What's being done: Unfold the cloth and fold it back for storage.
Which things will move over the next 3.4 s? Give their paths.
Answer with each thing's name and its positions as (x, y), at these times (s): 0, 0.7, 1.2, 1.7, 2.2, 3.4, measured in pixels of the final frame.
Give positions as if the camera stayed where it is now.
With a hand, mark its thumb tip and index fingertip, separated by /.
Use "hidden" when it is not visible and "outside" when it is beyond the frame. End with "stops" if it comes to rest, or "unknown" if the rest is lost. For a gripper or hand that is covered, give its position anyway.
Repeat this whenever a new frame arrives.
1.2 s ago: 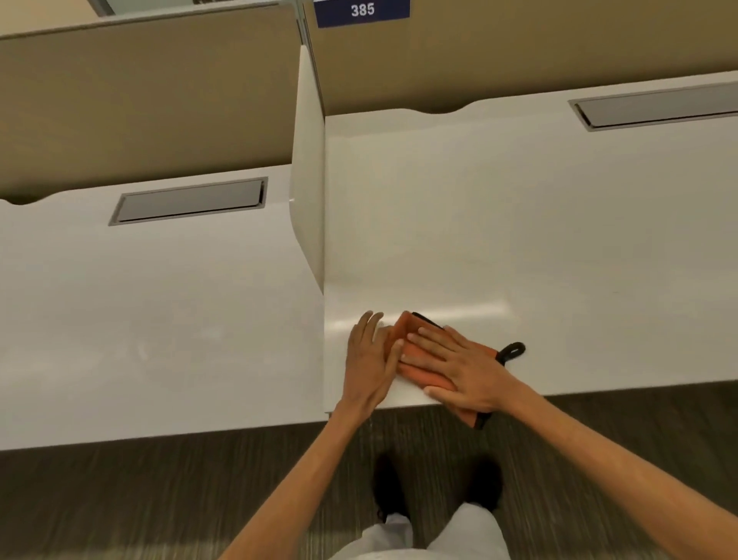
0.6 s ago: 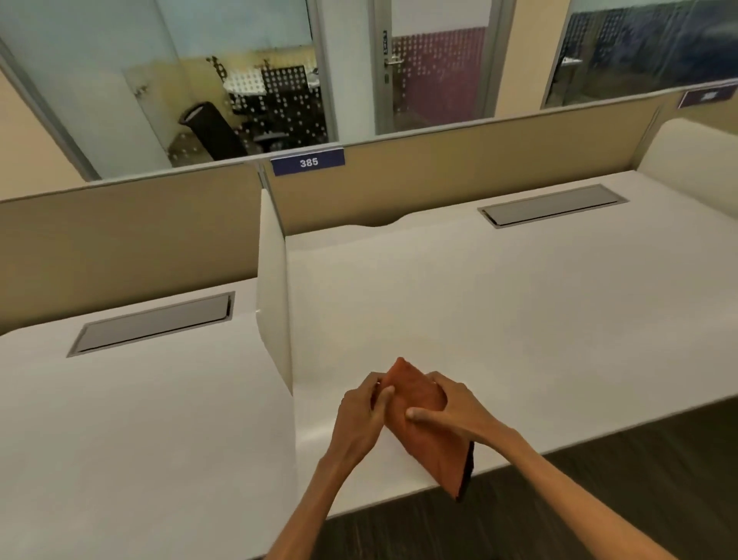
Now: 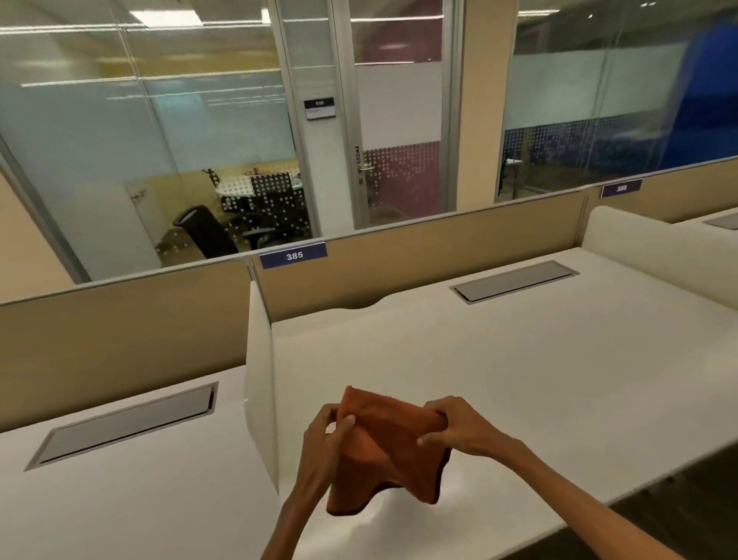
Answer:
orange cloth with black trim: (387, 448) (372, 445) (373, 438) (368, 441) (318, 287) (315, 333)
left hand: (354, 415)/(354, 410) (352, 405)/(342, 397) (319, 431)/(322, 418) (314, 423)/(317, 415) (283, 296)/(287, 291) (317, 346)/(298, 338)
right hand: (418, 444)/(433, 437) (415, 413)/(401, 403) (413, 420)/(404, 412) (402, 405)/(393, 403) (348, 283)/(340, 281) (326, 337)/(334, 320)

